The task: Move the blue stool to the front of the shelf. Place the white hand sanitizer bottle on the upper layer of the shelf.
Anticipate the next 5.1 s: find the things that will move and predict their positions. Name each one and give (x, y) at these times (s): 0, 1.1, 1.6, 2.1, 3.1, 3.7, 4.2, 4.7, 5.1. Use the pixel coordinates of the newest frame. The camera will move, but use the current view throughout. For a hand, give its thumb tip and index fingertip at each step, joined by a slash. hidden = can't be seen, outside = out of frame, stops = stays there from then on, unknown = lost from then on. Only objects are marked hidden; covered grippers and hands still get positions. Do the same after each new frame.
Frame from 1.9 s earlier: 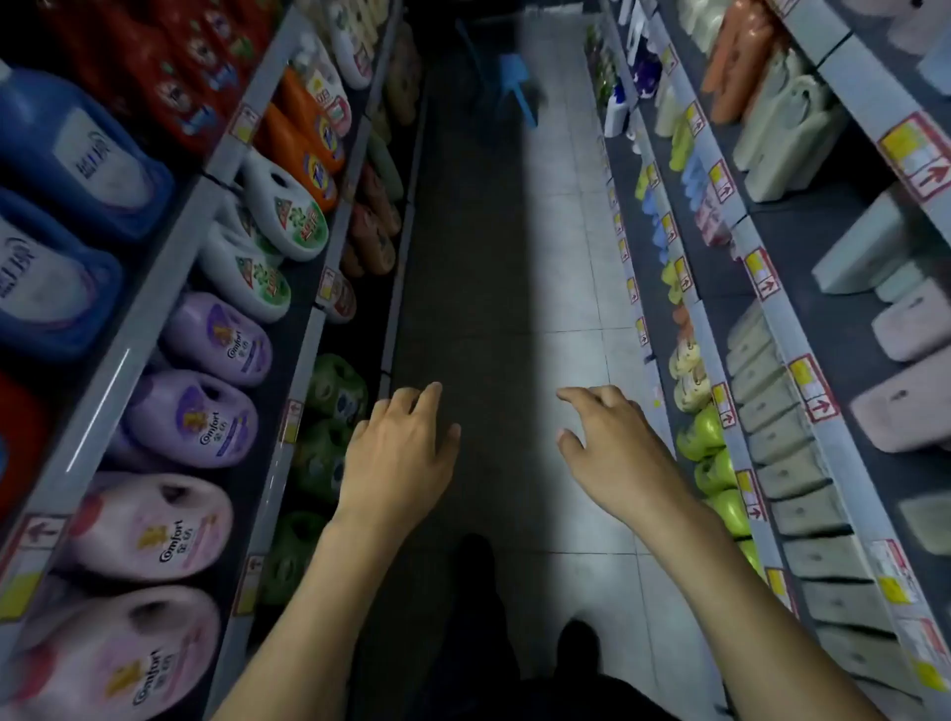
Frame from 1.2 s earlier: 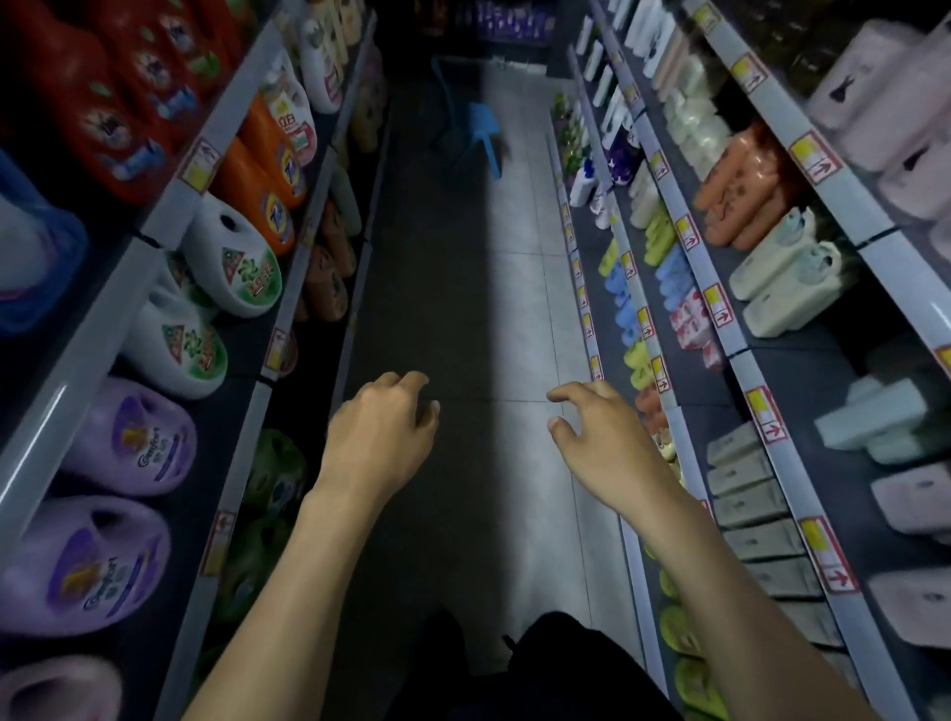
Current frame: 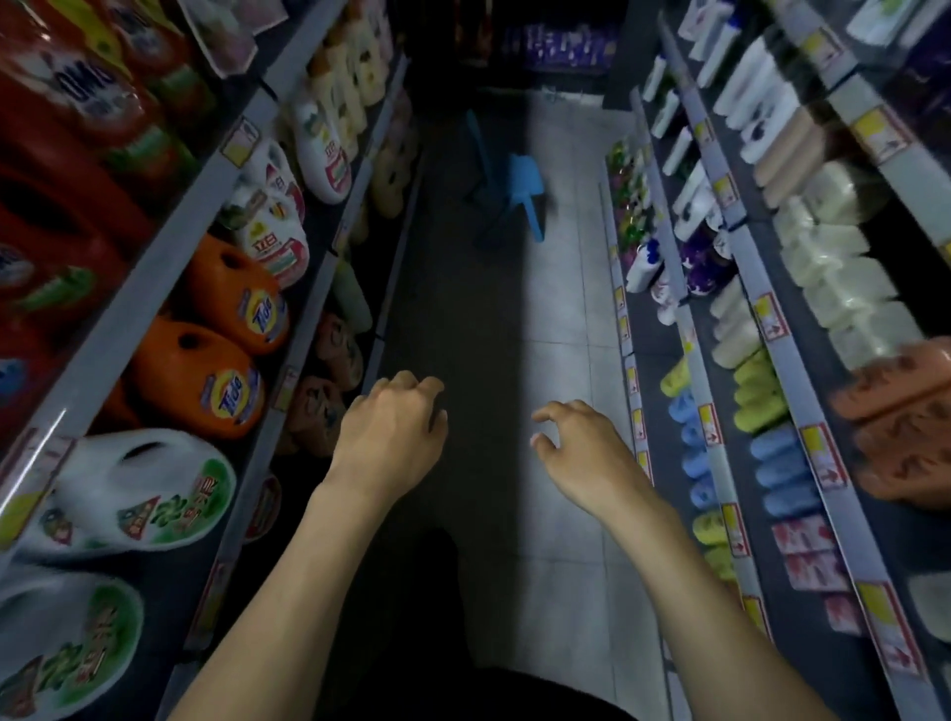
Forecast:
left hand: (442, 408)/(437, 375) (536, 102)/(533, 96) (531, 39)/(528, 41) (588, 1)/(587, 1) unknown
right hand: (534, 431)/(531, 411) (598, 122)/(596, 124) (581, 44)/(579, 49) (627, 20)/(623, 23) unknown

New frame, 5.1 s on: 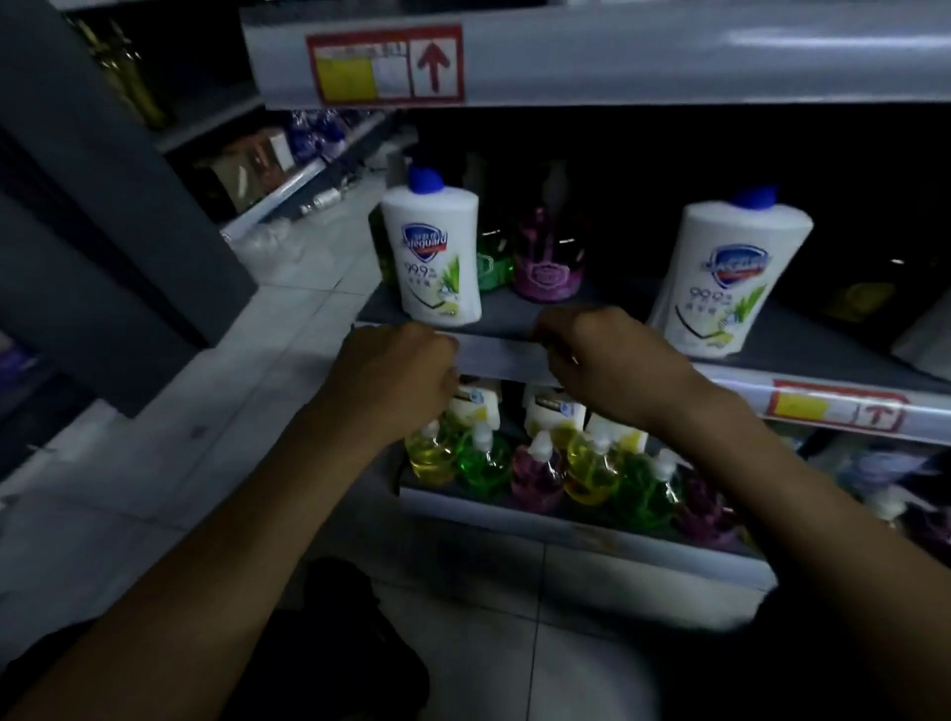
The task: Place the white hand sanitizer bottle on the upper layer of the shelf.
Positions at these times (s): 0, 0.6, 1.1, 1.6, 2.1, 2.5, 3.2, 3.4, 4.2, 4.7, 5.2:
white Safeguard pump bottle with green aloe label: (432, 253) (432, 253) (432, 253) (432, 253) (432, 253) (432, 253) (432, 253) (432, 253) (437, 256) (554, 203) outside
left hand: (457, 351)/(440, 369) (537, 274)/(507, 282) outside outside outside outside outside outside (422, 282)/(420, 264) (395, 341)/(398, 297) outside
right hand: (553, 354)/(530, 339) (587, 294)/(554, 270) outside outside outside outside outside outside (458, 309)/(471, 262) (575, 252)/(581, 181) outside

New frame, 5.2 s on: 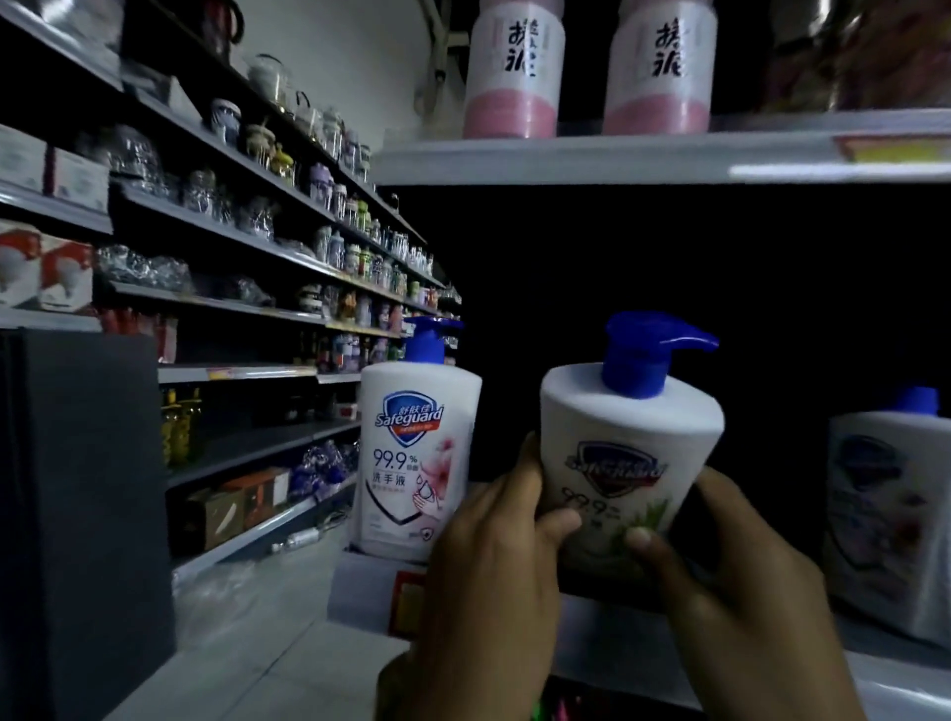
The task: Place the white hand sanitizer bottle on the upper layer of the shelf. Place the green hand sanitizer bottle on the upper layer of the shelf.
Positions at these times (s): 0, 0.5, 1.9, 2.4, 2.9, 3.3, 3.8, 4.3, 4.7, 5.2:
white Safeguard pump bottle with pink flower label: (416, 450) (416, 450) (434, 447) (427, 452) (427, 452) (427, 452) (427, 452) (425, 449) (422, 501) (422, 501)
white Safeguard pump bottle with green aloe label: (621, 473) (582, 475) hidden (480, 448) (480, 448) (480, 448) (480, 448) (480, 448) (480, 448) hidden
white Safeguard pump bottle with pink flower label: (892, 513) (892, 513) (892, 513) (892, 513) (900, 512) (815, 487) (605, 469) (546, 454) (549, 506) (549, 506)
left hand: (562, 495)/(543, 408) (423, 471)/(384, 400) (375, 461)/(409, 464) (417, 478)/(433, 440) (815, 530)/(828, 513) (788, 520)/(778, 479) (417, 492)/(350, 417) (457, 528)/(387, 436) outside outside/(432, 673)
right hand: (634, 541)/(646, 464) (588, 540)/(600, 480) (477, 498)/(472, 433) (729, 526)/(717, 464) (889, 581)/(949, 522) (830, 575)/(839, 496) (633, 517)/(625, 466) (563, 506)/(556, 460) outside outside

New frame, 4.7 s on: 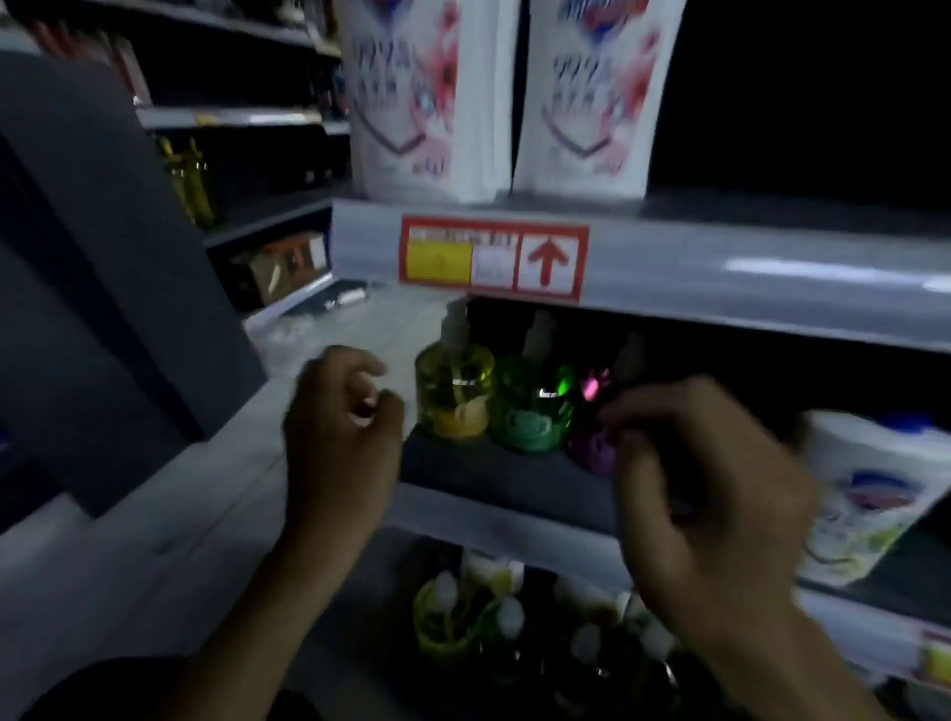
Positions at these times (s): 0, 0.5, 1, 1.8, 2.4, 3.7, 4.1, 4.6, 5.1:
yellow clear pump bottle: (455, 387) (465, 386) (571, 435) (756, 478) stops
green clear pump bottle: (532, 401) (532, 401) (532, 401) (532, 401) (525, 403) (428, 425) stops
green clear pump bottle: (510, 647) (510, 647) (510, 647) (510, 647) (510, 647) (510, 647) (501, 651) (521, 623) (563, 565)
left hand: (388, 390)/(387, 369) (494, 400)/(467, 356) (636, 499)/(587, 394) (662, 380)/(642, 380) (540, 411)/(523, 378) (348, 462)/(344, 482) unknown
right hand: (638, 424)/(603, 427) (543, 456)/(539, 411) (837, 469)/(851, 416) (902, 453)/(925, 400) (558, 461)/(564, 398) (508, 597)/(494, 572) (512, 631)/(523, 609) unknown

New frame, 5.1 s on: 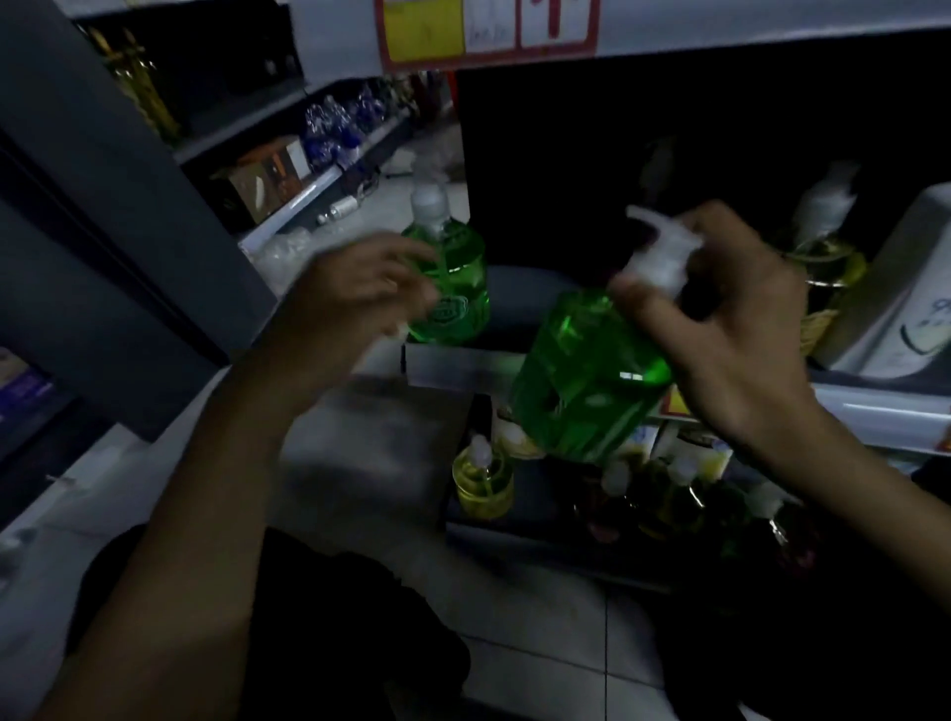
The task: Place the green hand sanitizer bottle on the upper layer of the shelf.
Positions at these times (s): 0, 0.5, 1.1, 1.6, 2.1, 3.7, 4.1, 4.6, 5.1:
green clear pump bottle: (594, 372) (554, 288) (531, 261) (498, 229) (488, 244) stops
white Safeguard pump bottle with green aloe label: (899, 290) (899, 290) (899, 290) (899, 290) (899, 290) outside outside outside outside
left hand: (442, 295)/(441, 260) (486, 285)/(440, 227) (479, 296)/(435, 233) (479, 300)/(446, 231) (499, 258)/(489, 206) unknown
right hand: (617, 268)/(637, 252) (549, 202)/(579, 219) (552, 279)/(552, 226) (501, 250)/(496, 262) (601, 251)/(574, 220) unknown

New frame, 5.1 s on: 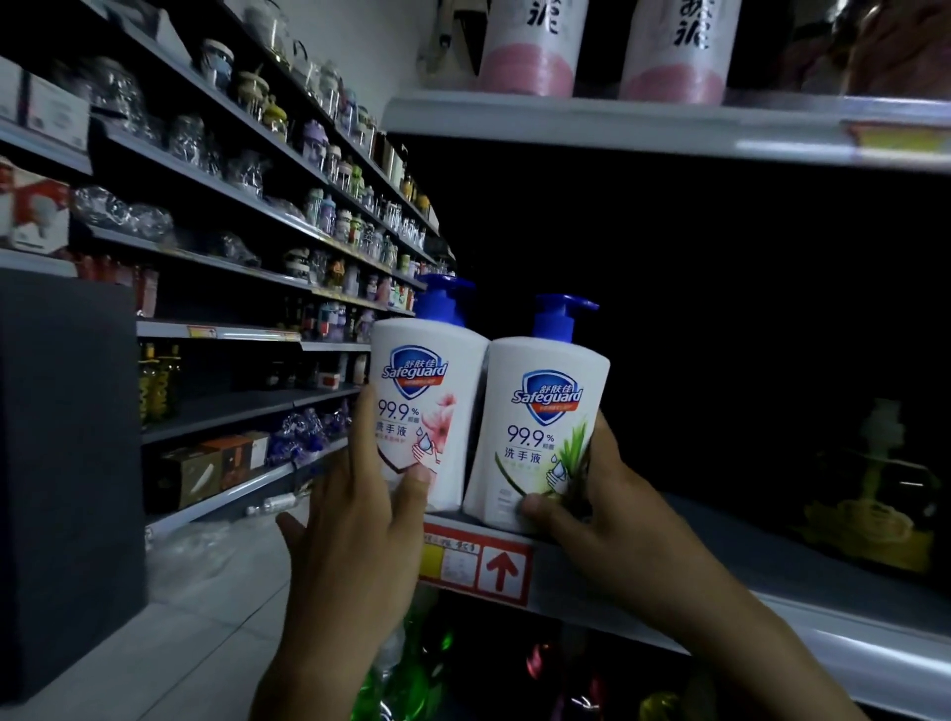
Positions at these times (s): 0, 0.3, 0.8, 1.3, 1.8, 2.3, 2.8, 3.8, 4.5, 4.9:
white Safeguard pump bottle with green aloe label: (538, 427) (513, 426) stops
white Safeguard pump bottle with pink flower label: hidden hidden outside outside outside hidden hidden (640, 470) stops
purple clear pump bottle: (573, 713) (573, 713) (573, 713) (573, 713) (573, 713) (573, 713) hidden hidden (581, 716) outside
left hand: (425, 455)/(370, 371) (471, 574)/(466, 505) outside outside outside unknown
right hand: (513, 504)/(546, 413) (586, 523)/(629, 444) outside outside outside unknown

